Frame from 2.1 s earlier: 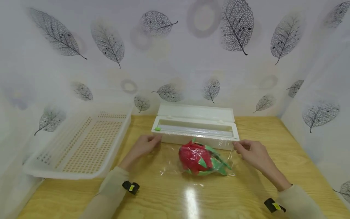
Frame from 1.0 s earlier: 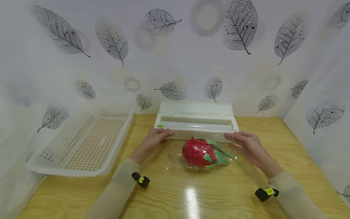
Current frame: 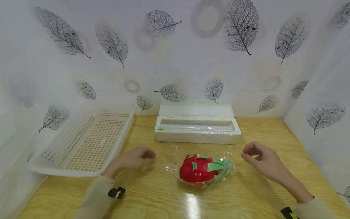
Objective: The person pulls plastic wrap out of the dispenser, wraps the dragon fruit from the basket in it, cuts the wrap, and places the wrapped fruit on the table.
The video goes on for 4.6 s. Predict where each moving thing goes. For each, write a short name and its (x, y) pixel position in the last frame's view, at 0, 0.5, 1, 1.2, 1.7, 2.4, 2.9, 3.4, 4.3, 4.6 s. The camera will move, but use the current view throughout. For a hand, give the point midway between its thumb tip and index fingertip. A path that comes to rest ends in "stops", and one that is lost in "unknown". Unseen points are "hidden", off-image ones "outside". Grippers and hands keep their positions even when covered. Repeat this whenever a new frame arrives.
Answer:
red and green dragon fruit: (202, 170) (202, 170) (202, 169) (202, 169) (203, 166) (204, 162) stops
left hand: (156, 156) (179, 168) (186, 177) (186, 175) (181, 169) (177, 151) (170, 143) (160, 136) (170, 151) (166, 154)
right hand: (242, 153) (226, 169) (225, 168) (224, 168) (226, 168) (228, 159) (237, 160) (213, 137) (237, 161) (231, 167)

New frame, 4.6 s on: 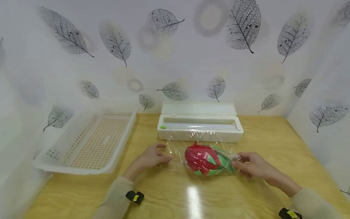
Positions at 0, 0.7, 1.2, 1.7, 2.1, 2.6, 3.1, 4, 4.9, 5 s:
red and green dragon fruit: (207, 159) (207, 160) (208, 167) (208, 169) (208, 171) (208, 167) stops
left hand: (169, 152) (190, 156) (192, 163) (190, 164) (190, 167) (185, 161) (177, 157) (174, 157) stops
right hand: (234, 164) (231, 166) (233, 169) (235, 171) (234, 175) (234, 173) (243, 173) (240, 164) (247, 168) (248, 166)

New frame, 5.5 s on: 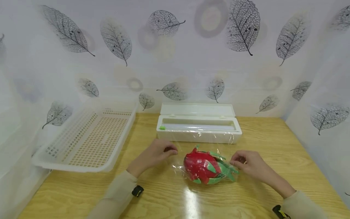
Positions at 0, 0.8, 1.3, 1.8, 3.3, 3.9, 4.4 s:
left hand: (177, 154) (158, 126) (158, 129) (167, 142) (166, 136) stops
right hand: (231, 164) (227, 138) (179, 125) (162, 128) (164, 128) (165, 130) (168, 130)

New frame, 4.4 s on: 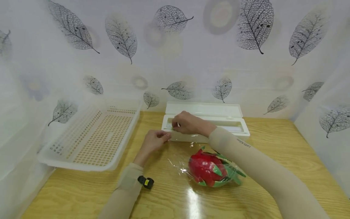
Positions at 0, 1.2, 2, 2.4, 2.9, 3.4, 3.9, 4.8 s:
small green slide cutter: (174, 128) (178, 128) (181, 129) (183, 129) (198, 129) (203, 130) (204, 130) (207, 130)
left hand: (170, 136) (173, 129) stops
right hand: (173, 130) (175, 130) (179, 131) (182, 131) (196, 132) (202, 132) (202, 132) (205, 132)

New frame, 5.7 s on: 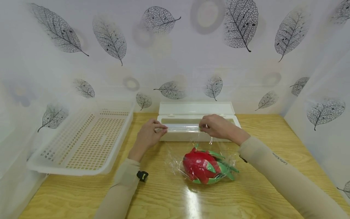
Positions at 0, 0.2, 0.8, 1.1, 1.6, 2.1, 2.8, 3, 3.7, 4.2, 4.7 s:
small green slide cutter: (201, 128) (203, 129) (207, 129) (208, 129) (210, 129) (211, 128) (213, 128) (213, 129) (217, 129) stops
right hand: (200, 131) (201, 131) (205, 131) (207, 131) (209, 131) (210, 131) (211, 131) (212, 131) (217, 131) stops

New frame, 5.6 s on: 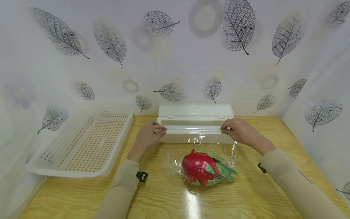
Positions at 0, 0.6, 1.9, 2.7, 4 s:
small green slide cutter: (223, 130) (226, 130) (230, 130) (232, 131) (233, 131)
right hand: (222, 132) (226, 132) (229, 132) (231, 132) (233, 132)

